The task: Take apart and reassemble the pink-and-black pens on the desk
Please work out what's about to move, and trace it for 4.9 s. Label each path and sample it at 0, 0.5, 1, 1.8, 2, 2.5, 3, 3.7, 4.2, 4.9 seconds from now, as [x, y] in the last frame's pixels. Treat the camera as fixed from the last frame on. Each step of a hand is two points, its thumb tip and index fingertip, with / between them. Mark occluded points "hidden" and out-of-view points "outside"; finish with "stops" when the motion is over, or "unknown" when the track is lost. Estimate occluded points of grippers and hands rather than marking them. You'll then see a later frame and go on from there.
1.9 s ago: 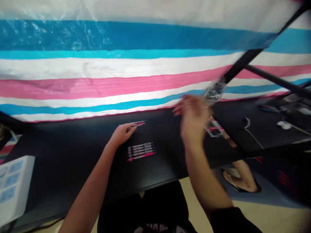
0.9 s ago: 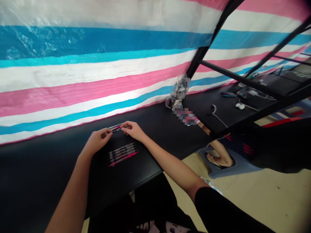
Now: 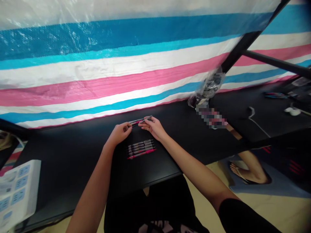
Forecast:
left hand: [132, 128]/[131, 129] [131, 127]/[131, 128] [132, 129]/[131, 128] [133, 127]/[132, 128] [134, 126]/[134, 127] [136, 127]/[135, 126] [135, 126]/[135, 126] [135, 126]/[135, 123] [135, 125]/[138, 122] [134, 125]/[139, 126]

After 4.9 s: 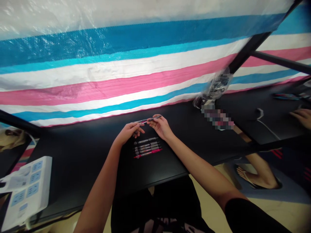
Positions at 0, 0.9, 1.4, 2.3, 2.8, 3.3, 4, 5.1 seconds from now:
black pen with grey grip: [140, 124] [143, 126] [141, 125] [143, 126] [135, 122] [127, 121] [133, 122] [139, 121]
left hand: [141, 125]/[145, 125] [142, 129]/[144, 126] [142, 128]/[143, 125] [145, 126]/[145, 124] [126, 116]/[133, 119] [115, 117]/[122, 119] [122, 118]/[127, 120] [131, 124]/[129, 122]
right hand: [153, 119]/[155, 117] [146, 126]/[147, 126] [150, 123]/[150, 123] [152, 116]/[158, 126] [147, 120]/[151, 129] [151, 120]/[153, 125] [147, 125]/[145, 121] [148, 125]/[147, 124]

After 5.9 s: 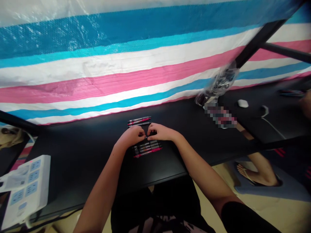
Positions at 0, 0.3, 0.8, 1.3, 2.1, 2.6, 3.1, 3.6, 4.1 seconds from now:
black pen with grey grip: [146, 137] [146, 130] [146, 127] [145, 127] [142, 125] stops
left hand: [145, 136]/[144, 139] [146, 133]/[147, 132] [144, 129]/[146, 129] [142, 130]/[146, 129] [141, 126]/[140, 127] stops
right hand: [148, 139]/[148, 137] [148, 129]/[148, 132] [147, 127]/[148, 130] [147, 129]/[147, 128] [150, 118]/[153, 118] [150, 119]/[149, 118] [151, 117]/[151, 116] stops

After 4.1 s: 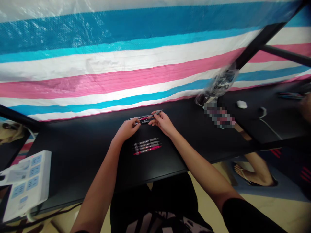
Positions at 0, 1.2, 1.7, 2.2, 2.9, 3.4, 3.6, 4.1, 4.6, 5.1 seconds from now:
left hand: [140, 125]/[140, 125] [139, 123]/[139, 127] [141, 123]/[140, 126] [141, 124]/[141, 122] [142, 124]/[142, 121] [141, 123]/[141, 120] [140, 121]/[141, 122] [139, 122]/[142, 118] [140, 125]/[143, 122] [140, 125]/[143, 123]
right hand: [153, 114]/[153, 114] [151, 115]/[151, 114] [150, 117]/[149, 116] [149, 117]/[148, 117] [148, 120]/[148, 118] [150, 118]/[152, 116] [151, 117]/[153, 115] [153, 115]/[155, 114] [145, 124]/[146, 121] [148, 121]/[149, 122]

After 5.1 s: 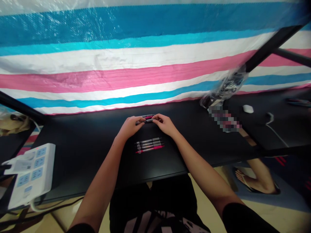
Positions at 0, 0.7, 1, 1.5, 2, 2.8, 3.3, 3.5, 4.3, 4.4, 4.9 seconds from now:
black pen with grey grip: [147, 121] [147, 121] [147, 121] [137, 118] [128, 119] [125, 118] [124, 117] [126, 115] [132, 116] [134, 116] [139, 117]
left hand: [143, 123]/[146, 121] [144, 123]/[147, 121] [145, 120]/[144, 119] [126, 111]/[132, 118] [114, 114]/[119, 119] [109, 116]/[117, 118] [107, 116]/[116, 117] [110, 115]/[117, 116] [118, 113]/[123, 116] [119, 113]/[124, 116] [125, 114]/[129, 117]
right hand: [152, 120]/[152, 121] [152, 120]/[153, 122] [154, 115]/[157, 125] [151, 117]/[150, 125] [157, 113]/[157, 120] [156, 114]/[156, 120] [152, 120]/[151, 120] [152, 119]/[151, 119] [153, 117]/[152, 118] [153, 117]/[151, 118] [151, 119]/[150, 116]

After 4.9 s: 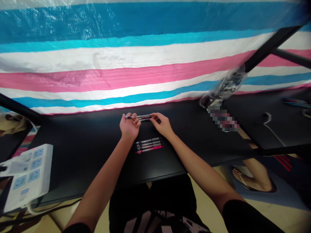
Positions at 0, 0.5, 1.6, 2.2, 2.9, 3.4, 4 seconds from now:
black pen with grey grip: [148, 140] [148, 140] [148, 140] [148, 140] [148, 130] [148, 125] [135, 113]
left hand: [125, 114]/[129, 117] [135, 113]/[134, 114] [132, 125]/[131, 125] [135, 125]/[134, 125] [146, 130]/[146, 132] [145, 126]/[146, 130] [136, 117]/[135, 117]
right hand: [151, 119]/[149, 116] [154, 117]/[153, 116] [152, 121]/[153, 122] [152, 121]/[153, 122] [150, 122]/[151, 127] [151, 124]/[150, 124] [151, 122]/[150, 121]

